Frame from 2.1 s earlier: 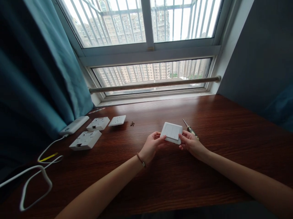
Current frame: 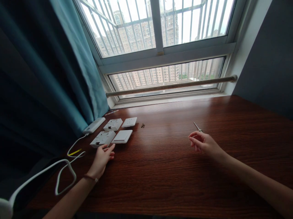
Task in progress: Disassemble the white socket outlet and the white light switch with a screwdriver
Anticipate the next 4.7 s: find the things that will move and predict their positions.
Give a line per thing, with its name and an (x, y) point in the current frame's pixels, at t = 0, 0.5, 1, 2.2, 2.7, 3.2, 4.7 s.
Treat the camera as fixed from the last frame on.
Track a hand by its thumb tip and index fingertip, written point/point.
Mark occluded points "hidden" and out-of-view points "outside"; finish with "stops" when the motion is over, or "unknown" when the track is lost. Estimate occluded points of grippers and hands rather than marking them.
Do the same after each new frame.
yellow and gray screwdriver: (200, 130) (202, 133) (191, 140) (136, 131) (137, 130) (134, 132) (134, 132)
left hand: (117, 145)/(113, 143) (174, 147)/(175, 141) (188, 152)/(184, 146) (137, 136)/(135, 137) (139, 135)/(135, 137) (168, 146)/(167, 131) (187, 166)/(187, 159)
right hand: (190, 138)/(191, 139) (202, 135)/(207, 137) (187, 143)/(186, 145) (186, 145)/(185, 145) (186, 146)/(185, 146) (181, 153)/(178, 134) (174, 167)/(163, 154)

